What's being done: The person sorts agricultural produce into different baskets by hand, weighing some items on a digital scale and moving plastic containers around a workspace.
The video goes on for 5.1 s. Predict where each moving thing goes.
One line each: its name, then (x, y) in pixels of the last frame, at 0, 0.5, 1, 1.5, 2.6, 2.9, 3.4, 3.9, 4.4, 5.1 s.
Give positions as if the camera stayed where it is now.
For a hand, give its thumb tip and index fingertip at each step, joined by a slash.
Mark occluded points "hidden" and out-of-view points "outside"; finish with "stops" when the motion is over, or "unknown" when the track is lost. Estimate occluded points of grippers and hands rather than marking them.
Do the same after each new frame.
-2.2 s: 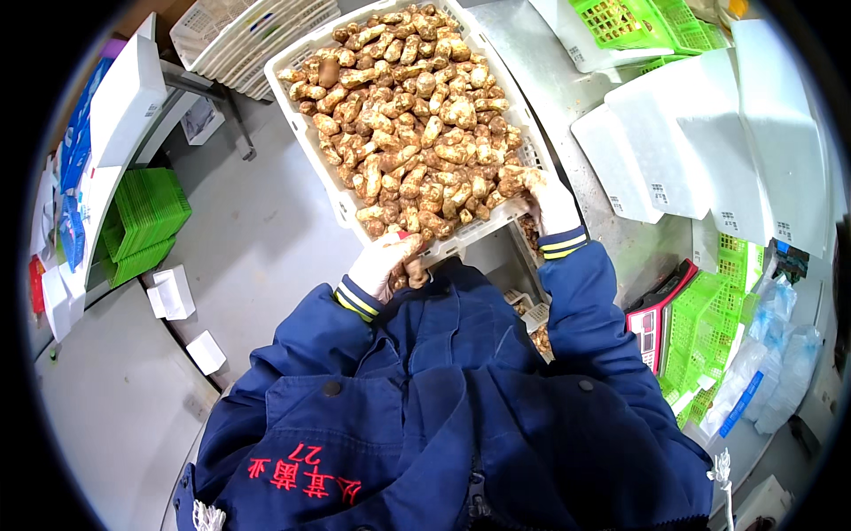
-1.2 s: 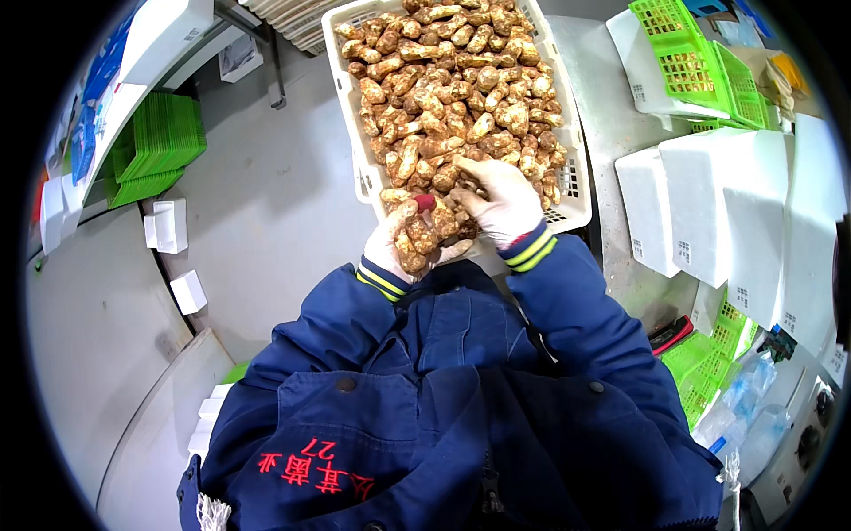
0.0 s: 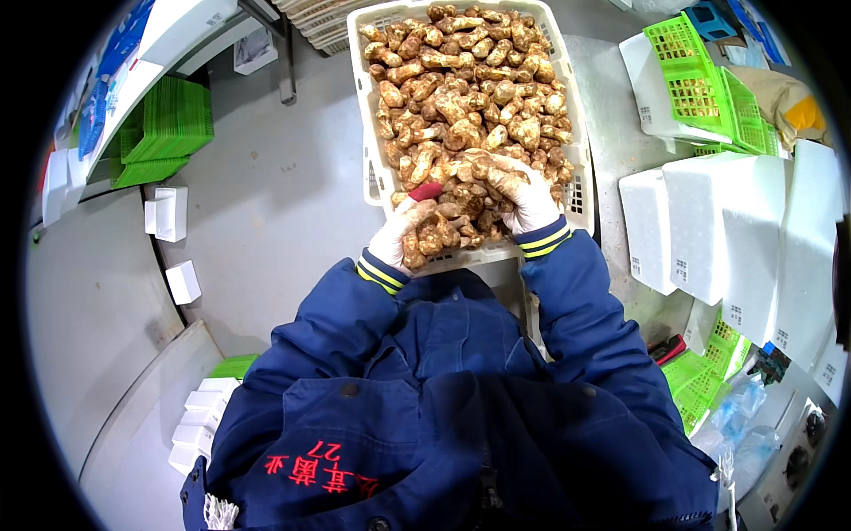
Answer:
handful of brown mushrooms: (432, 234) (437, 240) (415, 230) (428, 219) (436, 222) (463, 233) (635, 336) (671, 386) (661, 401) hidden
handful of brown mushrooms: hidden hidden hidden (473, 128) (559, 202) (586, 240) (673, 405) (678, 405) (681, 398) hidden
left hand: (423, 206)/(439, 187) (430, 207)/(452, 195) (391, 205)/(417, 192) (396, 191)/(426, 176) (436, 196)/(460, 184) (487, 213)/(512, 201) (677, 353)/(680, 352) (705, 394)/(703, 385) (636, 362)/(633, 357) (458, 257)/(467, 258)
right hand: (493, 170)/(476, 153) (458, 137)/(474, 118) (460, 172)/(449, 158) (444, 139)/(460, 116) (564, 197)/(560, 175) (587, 247)/(585, 212) (672, 412)/(688, 383) (678, 402)/(690, 396) (690, 406)/(696, 398) (518, 210)/(537, 192)

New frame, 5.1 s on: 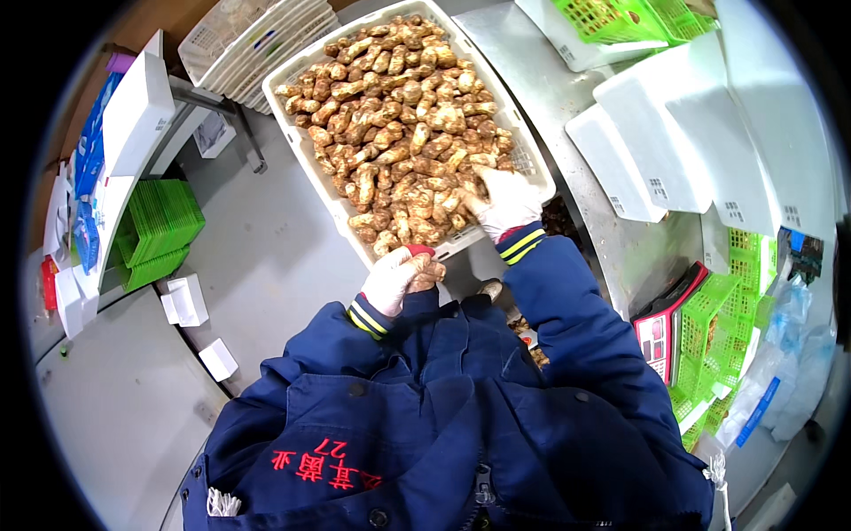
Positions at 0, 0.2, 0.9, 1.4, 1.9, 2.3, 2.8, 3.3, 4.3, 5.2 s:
handful of plump brown mushrooms: hidden (419, 254) (414, 221) (428, 209) (428, 198) (418, 196) (409, 180) (410, 188) (477, 211) (549, 350)
pale mushroom: hidden hidden hidden hidden hidden outside outside (454, 49) (519, 197) (538, 315)
left hand: (424, 255)/(436, 254) (417, 239)/(426, 229) (401, 194)/(420, 181) (419, 202)/(420, 180) (412, 185)/(428, 169) (391, 175)/(424, 165) (376, 154)/(412, 141) (375, 163)/(413, 154) (468, 169)/(503, 167) (563, 330)/(563, 334)
right hand: (470, 193)/(484, 169) (472, 188)/(482, 164) (453, 193)/(442, 146) (442, 109)/(451, 87) (450, 116)/(447, 100) (462, 94)/(459, 76) (431, 141)/(424, 111) (438, 48)/(464, 31) (542, 222)/(544, 181) (540, 312)/(533, 313)

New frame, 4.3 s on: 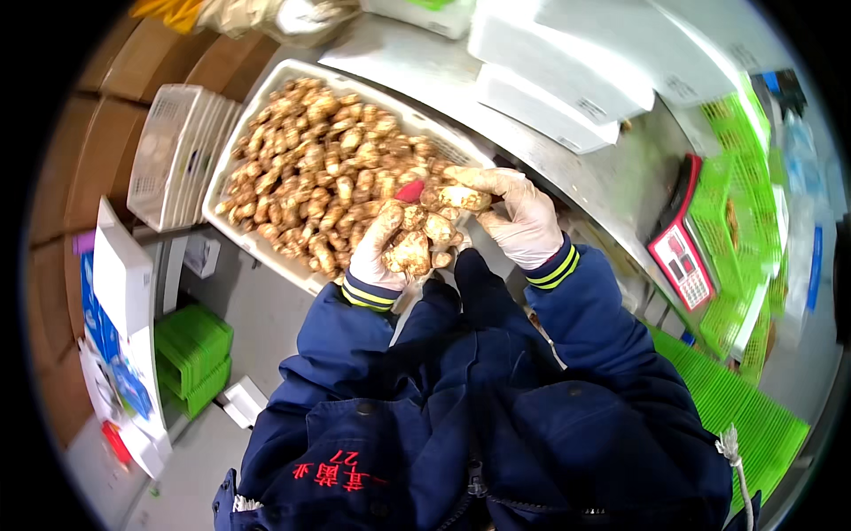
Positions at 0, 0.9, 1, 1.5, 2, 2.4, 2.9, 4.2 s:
handful of plump brown mushrooms: (418, 239) (569, 319) (585, 327) (596, 354) (549, 328) (549, 321) (550, 330) (563, 336)
pale mushroom: (459, 198) (557, 280) (559, 272) hidden hidden hidden hidden hidden
left hand: (386, 209)/(424, 183) (573, 295)/(578, 296) (589, 306)/(592, 310) (604, 349)/(593, 357) (557, 324)/(542, 334) (554, 315)/(545, 325) (555, 323)/(548, 333) (572, 332)/(553, 343)
right hand: (486, 214)/(463, 178) (557, 276)/(552, 279) (568, 271)/(562, 266) (551, 332)/(549, 328) (551, 326)/(548, 330) (560, 322)/(554, 326) (566, 327)/(561, 328) (603, 348)/(602, 336)

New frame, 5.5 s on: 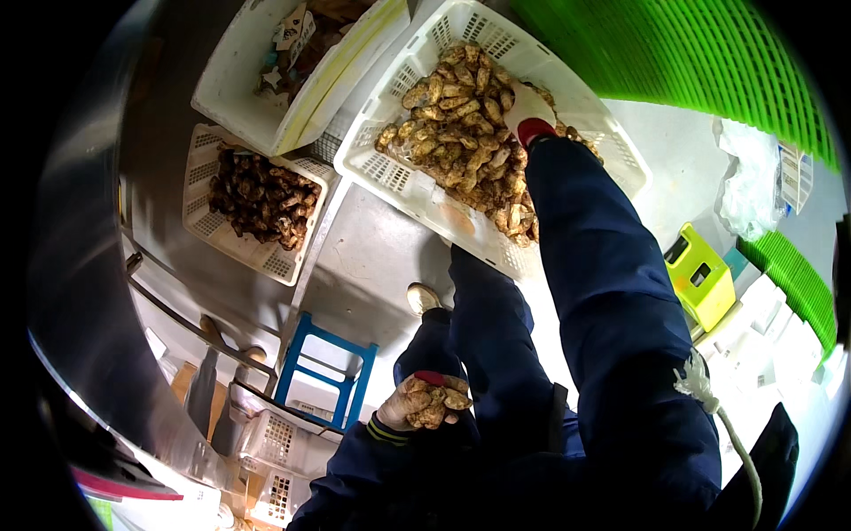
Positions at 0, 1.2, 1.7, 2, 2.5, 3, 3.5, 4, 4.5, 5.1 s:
handful of plump brown mushrooms: (435, 402) outside outside outside (419, 478) (411, 413) (411, 483) outside outside outside
small tan mushroom: hidden outside (326, 516) (336, 506) hidden hidden hidden hidden hidden hidden
long tan mushroom: hidden hidden hidden hidden hidden hidden (408, 369) outside outside outside
left hand: (416, 399)/(457, 386) outside/(373, 520) outside/(393, 521) outside/(393, 523) (400, 473)/(429, 457) (392, 410)/(430, 398) (394, 484)/(429, 461) outside/(407, 525) outside outside
right hand: (512, 112)/(515, 85) outside/(251, 499) outside/(301, 491) (332, 522)/(331, 492) (509, 238)/(517, 219) (495, 120)/(508, 92) (426, 400)/(361, 308) outside/(234, 519) outside outside

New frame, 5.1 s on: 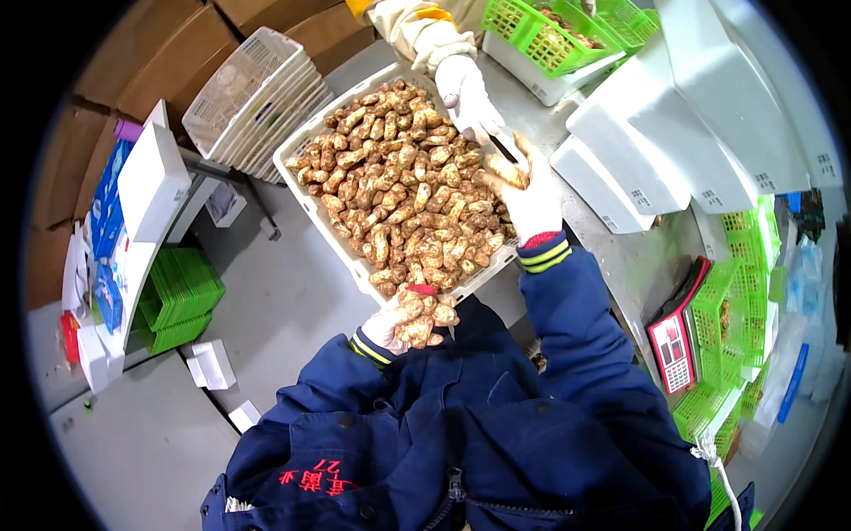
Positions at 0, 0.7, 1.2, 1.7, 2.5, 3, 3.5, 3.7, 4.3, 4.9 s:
handful of plump brown mushrooms: (423, 319) (423, 285) (431, 305) (423, 301) (385, 316) (391, 321) (395, 306) (394, 311) (383, 311) (380, 309)
handful of brown mushrooms: hidden hidden hidden hidden (425, 201) (442, 203) (406, 260) (406, 234) (408, 171) (432, 198)
left hand: (414, 306)/(438, 287) (385, 256)/(429, 253) (411, 278)/(437, 273) (412, 271)/(433, 255) (376, 298)/(400, 278) (388, 298)/(411, 285) (400, 284)/(417, 274) (394, 291)/(416, 281) (382, 292)/(406, 279) (384, 292)/(404, 282)
right hand: (487, 178)/(518, 141) (524, 172)/(523, 139) (451, 207)/(442, 191) (444, 250)/(446, 254) (424, 213)/(421, 203) (447, 210)/(434, 196) (420, 268)/(403, 243) (417, 203)/(391, 192) (418, 177)/(410, 160) (411, 156)/(428, 140)

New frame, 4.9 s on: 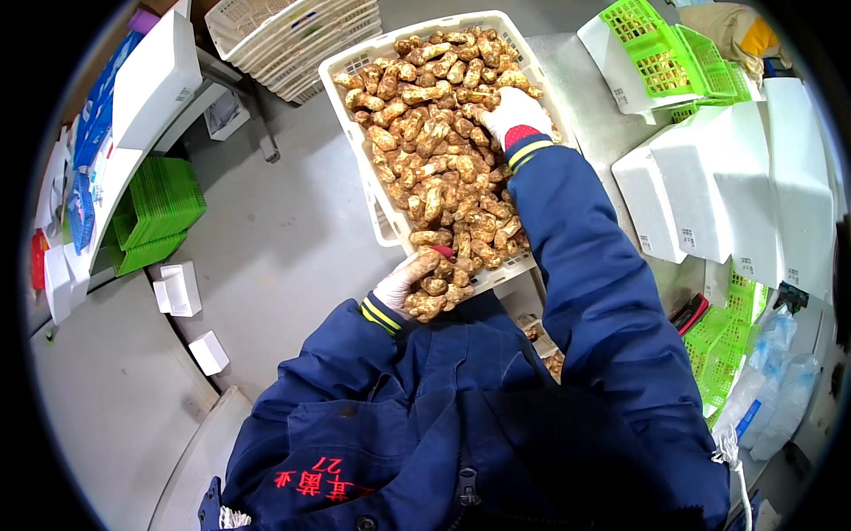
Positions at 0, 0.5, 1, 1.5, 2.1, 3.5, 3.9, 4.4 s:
handful of plump brown mushrooms: (436, 283) (514, 260) (687, 352) (739, 382) (728, 366) hidden hidden hidden
handful of brown mushrooms: (539, 178) (577, 231) (702, 356) (716, 376) (727, 376) hidden hidden hidden
small handful of mushrooms: hidden hidden hidden hidden hidden (511, 262) (492, 230) (495, 228)
left hand: (427, 257)/(448, 249) (488, 208)/(512, 208) (669, 304)/(664, 313) (737, 349)/(733, 340) (587, 327)/(588, 328) (510, 235)/(513, 221) (499, 217)/(506, 205) (492, 214)/(503, 201)
right hand: (482, 112)/(501, 101) (547, 241)/(541, 192) (670, 342)/(678, 320) (714, 379)/(718, 373) (642, 304)/(635, 297) (533, 168)/(539, 151) (543, 213)/(530, 182) (547, 160)/(540, 136)

